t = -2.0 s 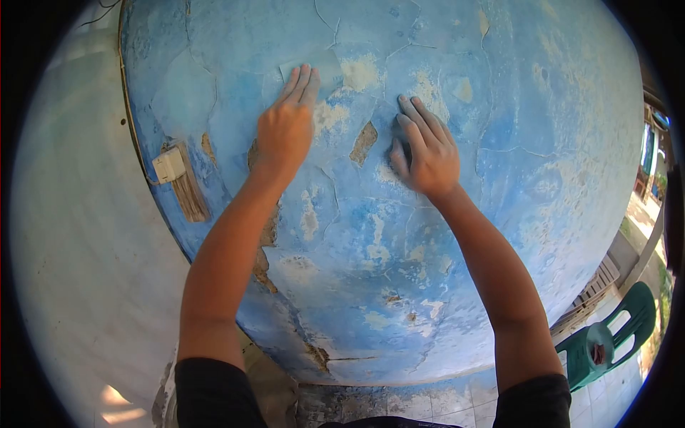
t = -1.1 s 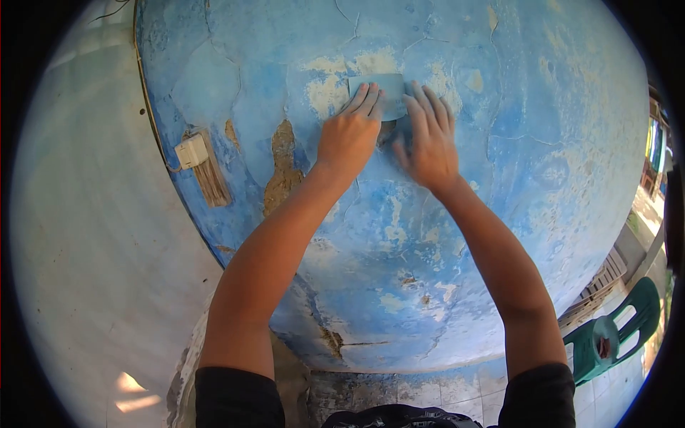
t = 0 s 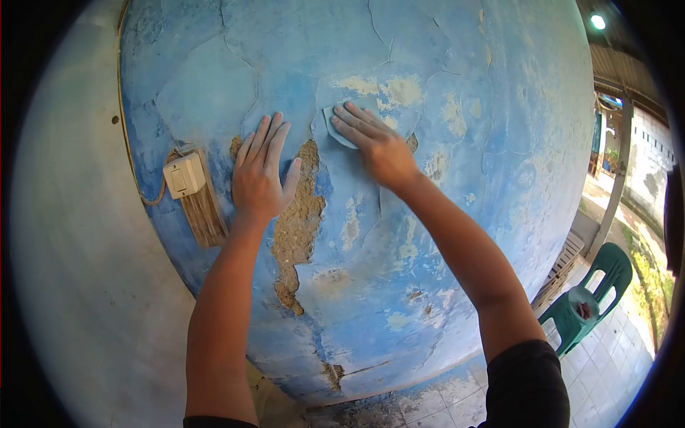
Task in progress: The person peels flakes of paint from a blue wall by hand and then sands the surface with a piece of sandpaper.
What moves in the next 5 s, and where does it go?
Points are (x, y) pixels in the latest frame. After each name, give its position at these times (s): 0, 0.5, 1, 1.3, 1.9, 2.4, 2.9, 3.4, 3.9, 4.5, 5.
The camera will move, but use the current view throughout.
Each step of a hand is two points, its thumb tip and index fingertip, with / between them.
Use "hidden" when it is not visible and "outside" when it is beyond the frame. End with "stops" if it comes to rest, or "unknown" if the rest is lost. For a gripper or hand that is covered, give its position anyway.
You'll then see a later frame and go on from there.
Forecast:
light blue sandpaper sheet: (349, 126) (365, 84) (349, 118) (348, 136) (347, 96) (345, 115) (324, 115) (296, 126) (333, 138) (346, 117) (360, 93)
left hand: (292, 157)/(285, 122) (289, 159)/(286, 126) (286, 160)/(286, 129) (282, 164)/(286, 136) (278, 166)/(287, 135) (283, 168)/(288, 135) (284, 169)/(287, 137) (285, 168)/(287, 142) (286, 169)/(289, 140) (286, 168)/(293, 139) (288, 170)/(295, 140)
right hand: (360, 136)/(334, 117) (372, 96)/(347, 77) (367, 124)/(336, 111) (361, 144)/(335, 137) (355, 104)/(332, 81) (350, 126)/(331, 107) (332, 126)/(314, 104) (304, 140)/(281, 123) (344, 151)/(317, 135) (348, 134)/(332, 110) (359, 110)/(348, 85)

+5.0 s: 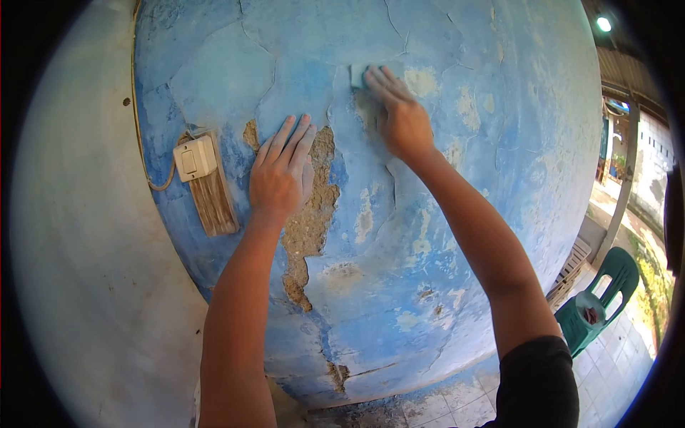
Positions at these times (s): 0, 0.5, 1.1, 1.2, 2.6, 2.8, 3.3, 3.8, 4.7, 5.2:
light blue sandpaper sheet: (377, 82) (349, 128) (364, 113) (360, 131) (384, 79) (374, 119) (390, 69) (353, 115) (377, 76) (375, 66)
left hand: (302, 157)/(311, 126) (302, 158)/(316, 128) (318, 136)/(322, 100) (323, 124)/(328, 87) (321, 120)/(325, 87) (312, 126)/(316, 94) (313, 130)/(318, 98) (312, 131)/(315, 101) (307, 131)/(313, 108) (311, 134)/(314, 107)
right hand: (375, 100)/(365, 74) (355, 136)/(342, 112) (375, 122)/(362, 97) (372, 147)/(354, 123) (376, 98)/(370, 68) (386, 132)/(365, 114) (393, 91)/(380, 63) (359, 127)/(336, 109) (373, 96)/(373, 69) (372, 88)/(365, 62)

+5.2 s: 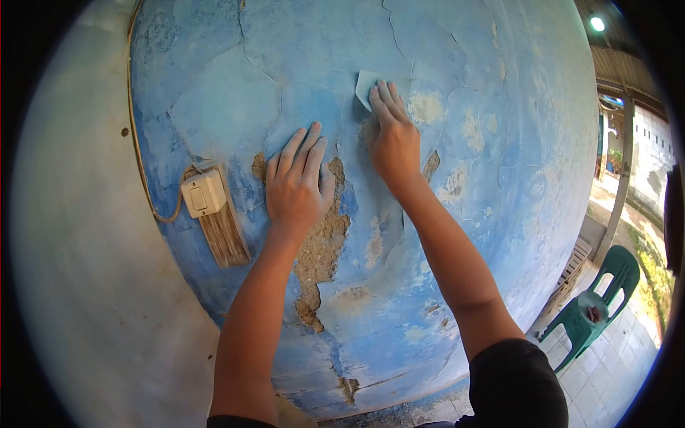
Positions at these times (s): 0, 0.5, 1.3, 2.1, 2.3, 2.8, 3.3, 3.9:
light blue sandpaper sheet: (382, 94) (381, 145) (385, 114) (384, 106) (381, 113) (394, 91) (386, 119) (382, 97)
left hand: (320, 166)/(323, 138) (351, 174)/(337, 123) (349, 173)/(342, 132) (349, 175)/(341, 136) (350, 171)/(341, 134) (347, 174)/(340, 139) unknown
right hand: (379, 117)/(372, 90) (382, 166)/(376, 140) (391, 134)/(378, 114) (385, 130)/(377, 104) (391, 133)/(375, 110) (397, 119)/(388, 88) (386, 145)/(380, 114) (376, 120)/(375, 95)

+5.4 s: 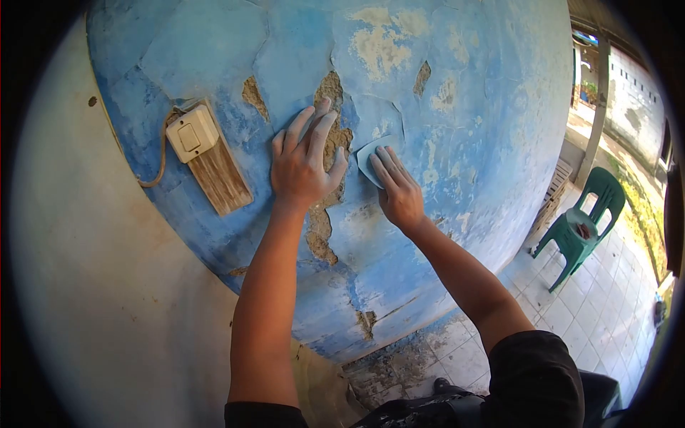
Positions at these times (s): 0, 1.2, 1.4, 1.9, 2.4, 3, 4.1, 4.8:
light blue sandpaper sheet: (382, 162) (377, 166) (381, 156) (373, 174) (380, 150) (372, 156) (378, 143) (377, 160)
left hand: (336, 148)/(333, 111) (329, 174)/(341, 145) (328, 177)/(344, 147) (328, 176)/(342, 147) (328, 175)/(342, 147) (328, 163)/(328, 135) (345, 173)/(337, 131) (338, 178)/(350, 150)
right hand: (385, 180)/(372, 155) (382, 175)/(378, 148) (378, 168)/(378, 142) (374, 183)/(372, 157) (376, 160)/(381, 136) (376, 172)/(377, 141) (379, 162)/(379, 130) (380, 175)/(381, 145)

